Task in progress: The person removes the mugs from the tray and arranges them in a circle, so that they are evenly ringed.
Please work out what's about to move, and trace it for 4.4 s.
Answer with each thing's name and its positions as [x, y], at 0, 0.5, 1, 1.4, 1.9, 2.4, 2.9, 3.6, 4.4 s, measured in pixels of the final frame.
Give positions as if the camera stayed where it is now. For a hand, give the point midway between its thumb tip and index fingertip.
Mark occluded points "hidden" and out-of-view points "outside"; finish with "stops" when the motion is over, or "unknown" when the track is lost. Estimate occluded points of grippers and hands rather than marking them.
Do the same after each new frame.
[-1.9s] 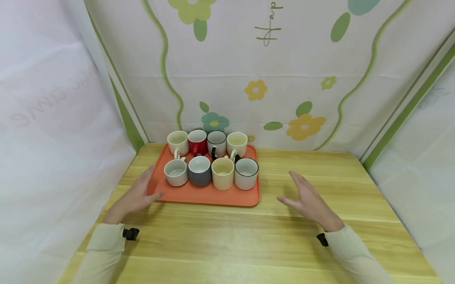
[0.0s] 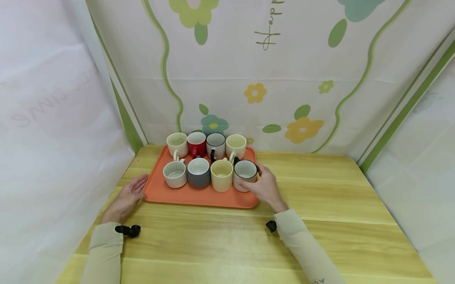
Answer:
white mug with black rim and handle: [245, 175] [245, 175] [245, 176] [250, 175] [273, 174] [295, 171] [295, 169] [283, 168] [282, 168]
right hand: [244, 173] [243, 171] [243, 170] [248, 171] [274, 170] [296, 167] [296, 164] [284, 164] [282, 154]

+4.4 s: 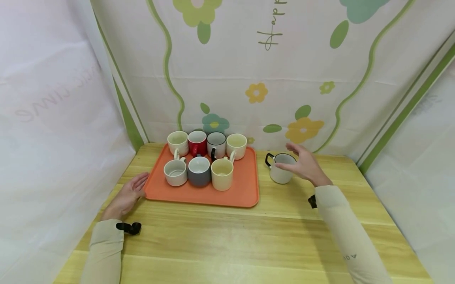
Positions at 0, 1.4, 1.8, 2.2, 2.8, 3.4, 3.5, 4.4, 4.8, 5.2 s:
pale yellow mug: [222, 174] [222, 174] [223, 174] [231, 181] [273, 196] [318, 187] [319, 183] [307, 168] stops
right hand: [283, 154] [220, 170] [219, 171] [228, 178] [273, 193] [320, 182] [322, 178] [308, 164] [308, 164] [304, 157]

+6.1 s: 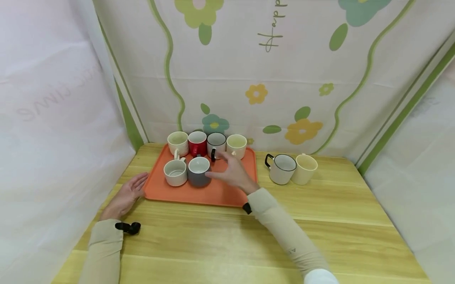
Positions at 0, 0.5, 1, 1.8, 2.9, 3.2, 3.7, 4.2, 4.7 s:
dark gray mug with white inside: [199, 172] [198, 172] [201, 172] [250, 199] [329, 179] [327, 178] stops
right hand: [211, 163] [194, 167] [197, 167] [248, 194] [331, 174] [329, 172] [332, 167] [269, 164] [206, 168]

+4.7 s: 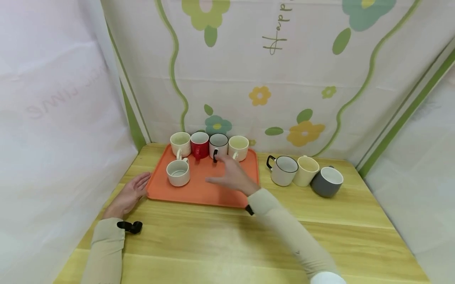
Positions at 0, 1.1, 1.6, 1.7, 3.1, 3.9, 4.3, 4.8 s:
short white mug: [178, 173] [180, 175] [204, 182] [208, 181] [351, 206] [348, 201] stops
right hand: [209, 168] [177, 173] [204, 180] [208, 180] [358, 205] [355, 202] [347, 189] [286, 179]

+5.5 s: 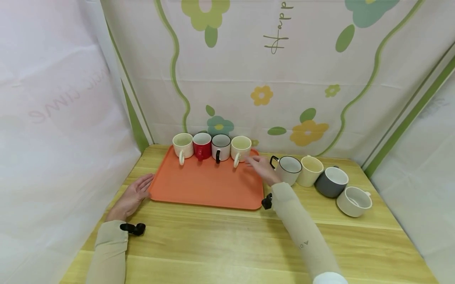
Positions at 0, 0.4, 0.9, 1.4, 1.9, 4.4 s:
cream mug with large loop handle: [241, 148] [241, 148] [241, 148] [243, 155] [246, 163] [348, 219]
right hand: [244, 157] [238, 156] [238, 159] [250, 157] [259, 162] [371, 227]

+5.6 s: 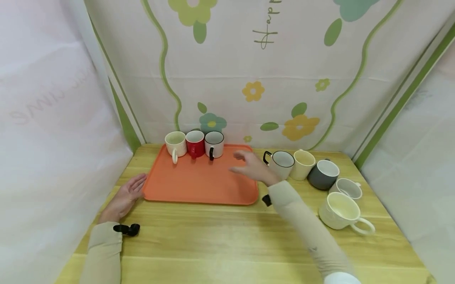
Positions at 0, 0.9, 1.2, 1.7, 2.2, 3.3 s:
white mug with black rim and handle: [214, 144] [214, 144] [213, 150] [219, 163] [251, 185] [306, 213]
right hand: [230, 161] [207, 154] [210, 161] [221, 169] [256, 195] [314, 237]

